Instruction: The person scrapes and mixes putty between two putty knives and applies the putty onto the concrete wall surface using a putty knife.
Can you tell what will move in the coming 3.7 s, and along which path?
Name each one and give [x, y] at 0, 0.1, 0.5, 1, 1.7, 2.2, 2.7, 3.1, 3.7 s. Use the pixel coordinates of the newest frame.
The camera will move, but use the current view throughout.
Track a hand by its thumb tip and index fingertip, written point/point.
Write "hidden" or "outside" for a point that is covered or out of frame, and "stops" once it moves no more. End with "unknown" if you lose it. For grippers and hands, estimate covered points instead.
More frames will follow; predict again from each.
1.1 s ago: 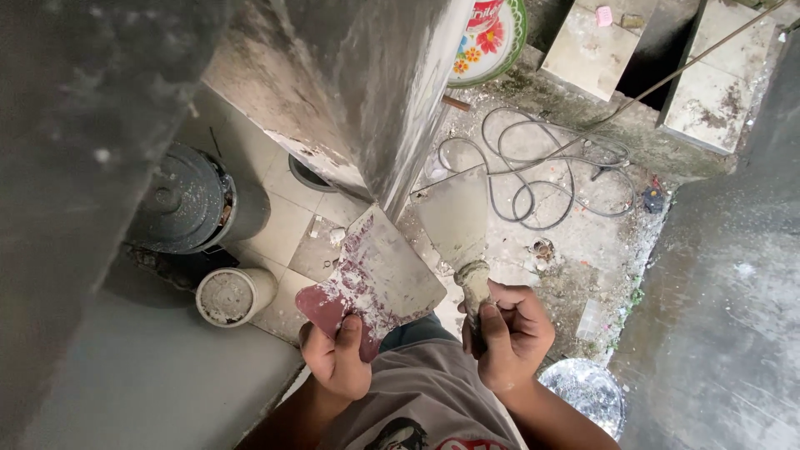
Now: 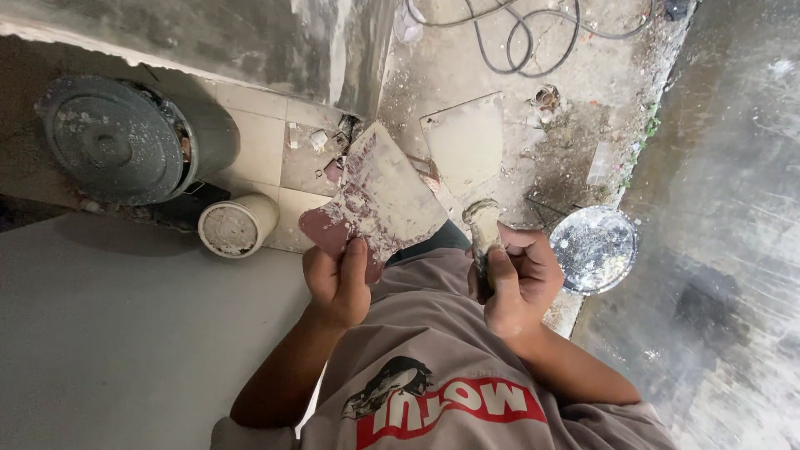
maroon plastic putty scraper: [375, 204] [380, 198] [407, 152] [436, 108] [438, 118] [452, 131] [514, 131] [532, 126] [539, 98]
metal putty knife with dark handle: [476, 188] [481, 185] [511, 148] [545, 125] [535, 143] [551, 178] [608, 184] [613, 178] [608, 155]
left hand: [355, 242]/[366, 232] [363, 233]/[374, 227] [391, 191]/[398, 199] [424, 148]/[431, 165] [425, 156]/[430, 167] [433, 165]/[434, 177] [496, 163]/[498, 166] [515, 153]/[511, 164] [514, 123]/[516, 129]
right hand: [501, 250]/[495, 233] [508, 247]/[500, 230] [535, 212]/[527, 192] [571, 184]/[560, 168] [557, 197]/[549, 183] [564, 231]/[558, 222] [623, 230]/[618, 220] [624, 227]/[621, 218] [608, 197]/[603, 191]

